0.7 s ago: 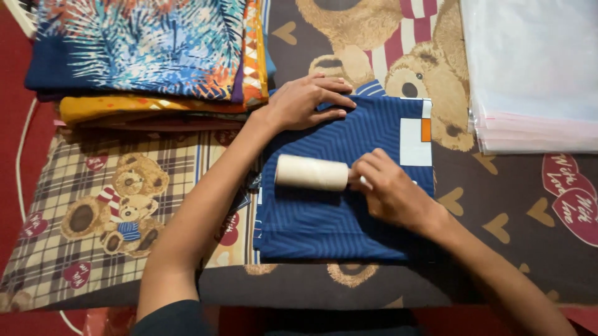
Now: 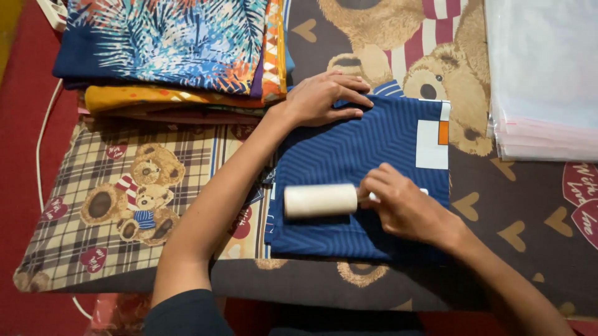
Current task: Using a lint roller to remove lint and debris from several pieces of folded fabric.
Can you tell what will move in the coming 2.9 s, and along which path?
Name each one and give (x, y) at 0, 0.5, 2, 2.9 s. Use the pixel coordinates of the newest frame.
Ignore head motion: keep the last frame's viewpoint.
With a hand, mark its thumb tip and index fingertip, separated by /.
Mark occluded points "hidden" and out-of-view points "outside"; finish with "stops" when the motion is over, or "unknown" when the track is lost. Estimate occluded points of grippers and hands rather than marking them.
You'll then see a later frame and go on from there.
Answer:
white lint roller: (320, 201) (308, 151) (298, 216) (301, 220)
left hand: (363, 114)/(373, 104) (354, 109)/(360, 105) (359, 112)/(371, 112) (384, 157)/(404, 132)
right hand: (366, 198)/(366, 203) (354, 162)/(355, 165) (345, 211)/(344, 216) (349, 227)/(348, 232)

